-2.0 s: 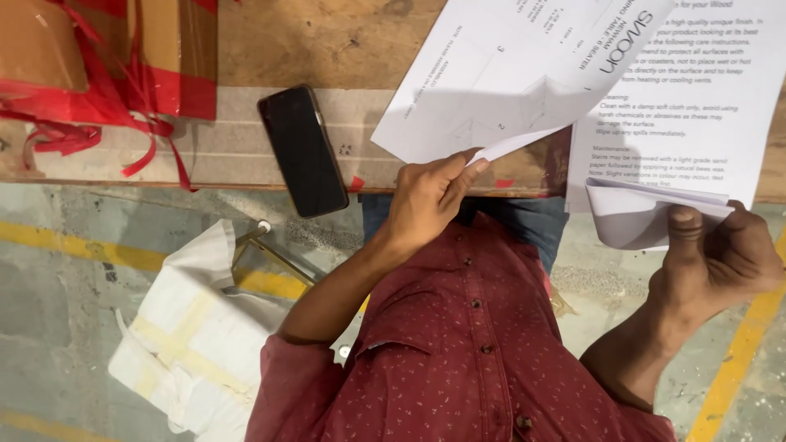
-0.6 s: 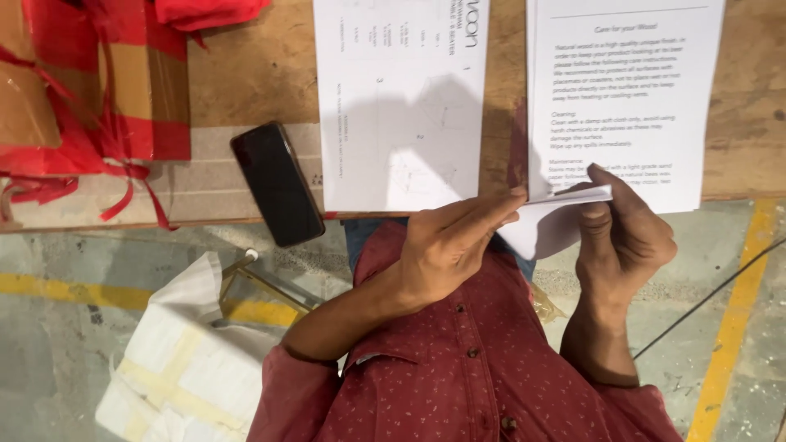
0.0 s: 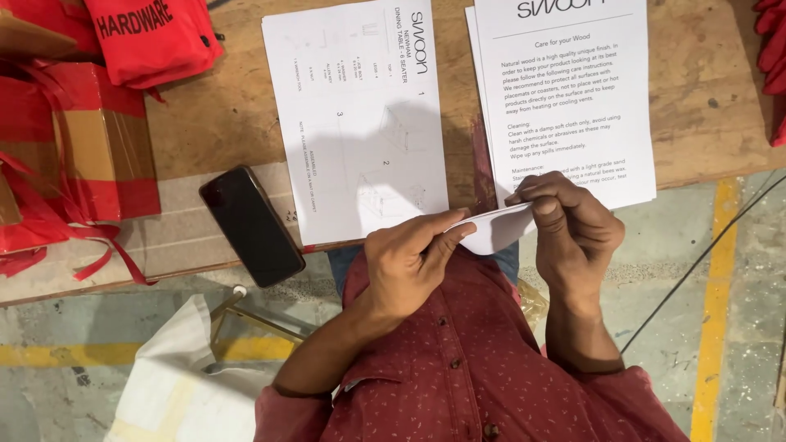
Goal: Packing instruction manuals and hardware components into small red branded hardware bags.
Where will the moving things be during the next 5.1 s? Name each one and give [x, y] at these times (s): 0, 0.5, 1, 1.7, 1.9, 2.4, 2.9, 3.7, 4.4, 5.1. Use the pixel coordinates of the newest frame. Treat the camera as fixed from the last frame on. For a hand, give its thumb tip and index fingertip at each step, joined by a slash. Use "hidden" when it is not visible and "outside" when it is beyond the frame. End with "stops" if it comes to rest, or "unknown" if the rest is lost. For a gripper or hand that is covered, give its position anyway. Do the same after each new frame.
folded white paper manual: [497, 227] [487, 233] [471, 232] [473, 216] [472, 224] [465, 224] [434, 148] [426, 147] [430, 149] [439, 146]
left hand: [464, 228]/[462, 212] [454, 218]/[453, 219] [456, 215]/[453, 203] [437, 235]/[452, 221] [434, 228]/[451, 212] [413, 218]/[429, 206] [406, 190]/[413, 179] [406, 189]/[406, 190] [410, 190]/[410, 184] [422, 179]/[420, 170]
right hand: [542, 203]/[532, 191] [531, 190]/[524, 195] [517, 187]/[507, 189] [517, 196]/[500, 191] [514, 202]/[501, 206] [502, 201]/[512, 189] [459, 177]/[459, 180] stops

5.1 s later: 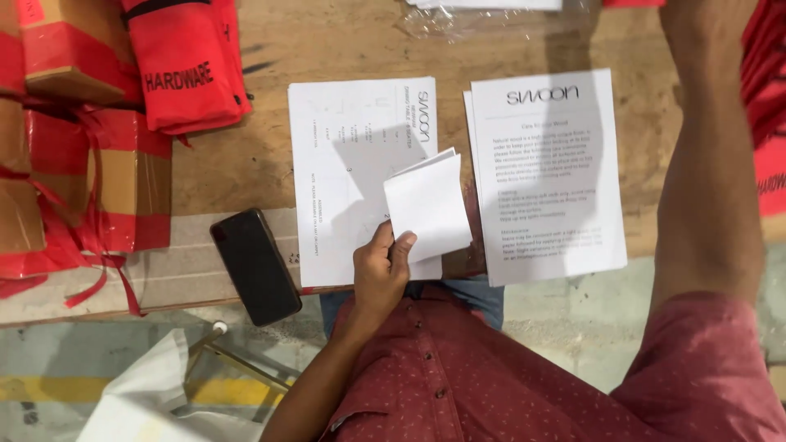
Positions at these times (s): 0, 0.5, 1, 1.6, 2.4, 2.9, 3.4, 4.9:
folded white paper manual: [429, 206] [436, 213] [350, 259] [363, 223] [502, 193] [502, 192] [497, 192] [438, 202]
red HARDWARE zip pouch: hidden hidden [350, 116] [318, 172] [368, 171] [374, 174] [375, 173] [341, 170]
left hand: [413, 233]/[411, 225] [413, 239]/[412, 230] [342, 295]/[346, 296] [361, 273]/[372, 258] [378, 186]/[316, 136] [377, 180]/[321, 123] [382, 192]/[337, 132] [393, 179]/[387, 177]

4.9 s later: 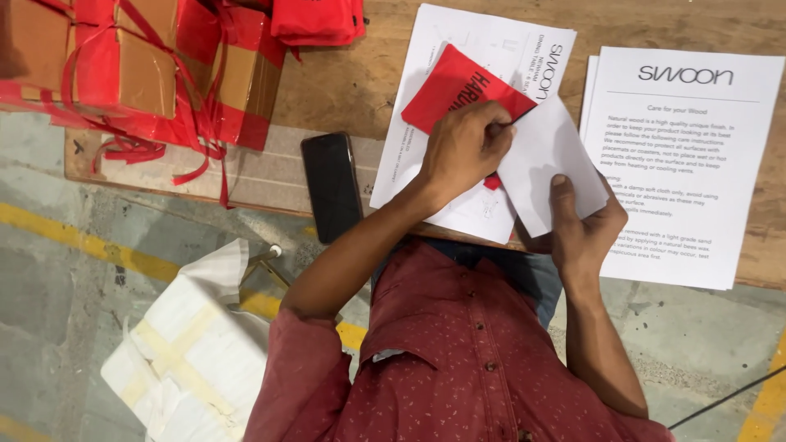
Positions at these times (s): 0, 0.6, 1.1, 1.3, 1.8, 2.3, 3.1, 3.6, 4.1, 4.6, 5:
folded white paper manual: [550, 166] [534, 178] [528, 183] [518, 191] [524, 169] [501, 174] [520, 174] [537, 176] [526, 172] [533, 162] [528, 162]
red HARDWARE zip pouch: [464, 106] [460, 101] [469, 112] [467, 111] [458, 102] [441, 112] [436, 118] [462, 127] [462, 134] [471, 134] [465, 131]
left hand: [511, 129]/[504, 126] [524, 130]/[526, 117] [520, 146]/[525, 139] [521, 140]/[522, 135] [478, 152]/[466, 118] [467, 190]/[441, 152] [473, 173]/[460, 141] [507, 174]/[516, 146] [499, 199]/[507, 167] [503, 190]/[516, 160] [494, 183]/[511, 159]
right hand: [562, 178]/[558, 174] [540, 187]/[541, 155] [527, 172]/[533, 167] [523, 179]/[536, 170] [526, 169]/[534, 166] [514, 167]/[530, 174] [522, 167]/[524, 181] [523, 169]/[523, 165] [513, 188]/[509, 188] [517, 171]/[510, 164] [517, 171]/[507, 173]

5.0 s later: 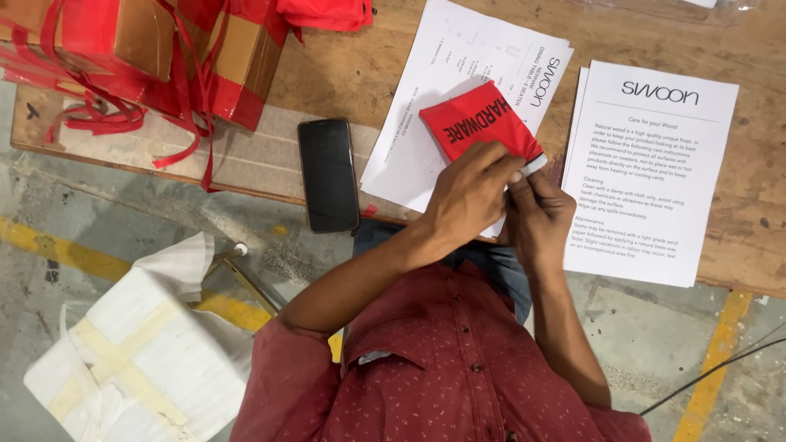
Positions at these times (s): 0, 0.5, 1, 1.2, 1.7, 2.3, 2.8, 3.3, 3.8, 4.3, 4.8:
folded white paper manual: [534, 165] [509, 190] [489, 197] [481, 200] hidden hidden hidden hidden hidden hidden hidden
red HARDWARE zip pouch: [479, 128] [475, 138] [472, 144] [472, 142] [468, 142] [466, 145] [466, 142] [465, 143] [469, 144] stops
left hand: [498, 182]/[519, 160] [503, 175]/[518, 142] [469, 199]/[471, 205] [445, 189]/[467, 177] [439, 215]/[447, 182] [456, 217]/[449, 189] [444, 216]/[437, 183] [460, 217]/[443, 180] [456, 219]/[456, 194] [470, 212]/[470, 197] [494, 192]/[511, 191]
right hand: [522, 172]/[512, 173] [508, 210]/[518, 200] [532, 197]/[526, 181] [519, 196]/[516, 178] [464, 229]/[464, 203] [478, 231]/[478, 206] [461, 223]/[458, 202] [470, 209]/[471, 203] [504, 196]/[508, 189] [494, 206]/[500, 195] [491, 213]/[496, 202]

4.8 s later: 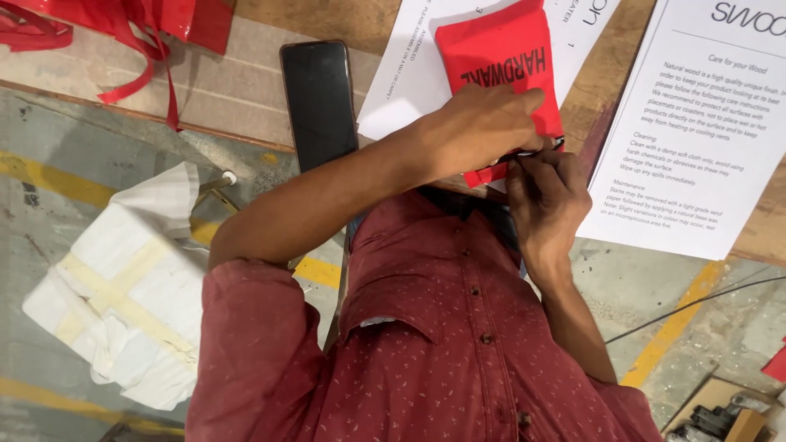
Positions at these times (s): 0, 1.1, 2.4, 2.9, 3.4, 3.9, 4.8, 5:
left hand: [520, 145]/[540, 144] [491, 138]/[573, 121] [493, 188]/[506, 172] [515, 147]/[564, 124] [514, 157]/[577, 130] [526, 137]/[548, 149] [507, 146]/[559, 145] [475, 169]/[558, 148]
right hand: [513, 172]/[521, 159] [576, 148]/[581, 152] [567, 141]/[580, 134] [561, 149]/[571, 134] [565, 160]/[573, 152] [556, 158]/[572, 156] [486, 182]/[489, 168] [492, 178]/[496, 166]

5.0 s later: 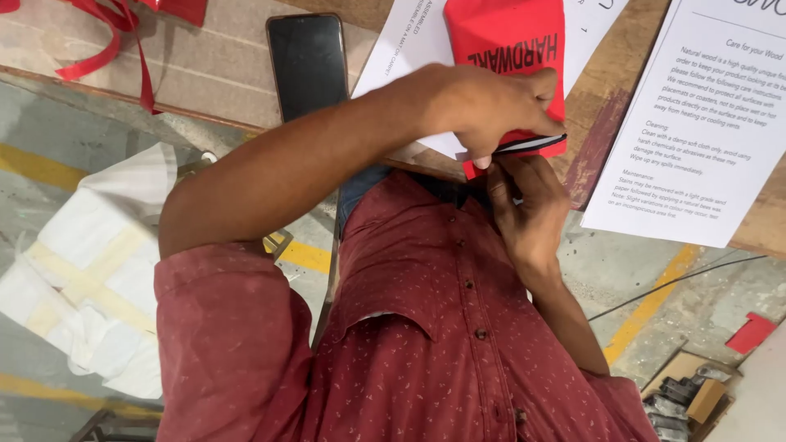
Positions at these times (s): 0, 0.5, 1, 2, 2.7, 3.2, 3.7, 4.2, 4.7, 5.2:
red HARDWARE zip pouch: [507, 68] [507, 65] [508, 66] [514, 60] outside hidden hidden hidden hidden hidden
Swoon assembly instruction sheet: [488, 37] [488, 37] [488, 37] [488, 37] [488, 37] [488, 37] [488, 37] [521, 5] [542, 4] [534, 10]
left hand: [475, 159]/[563, 138] [507, 141]/[570, 129] [513, 129]/[582, 109] [498, 194]/[570, 96] outside unknown
right hand: [494, 172]/[498, 159] [495, 171]/[496, 163] [533, 154]/[536, 157] [563, 111]/[574, 102] [654, 136]/[678, 80] [513, 164]/[533, 125] [524, 168]/[535, 140] [604, 171]/[611, 156] [602, 169]/[603, 156] [550, 140]/[563, 112]

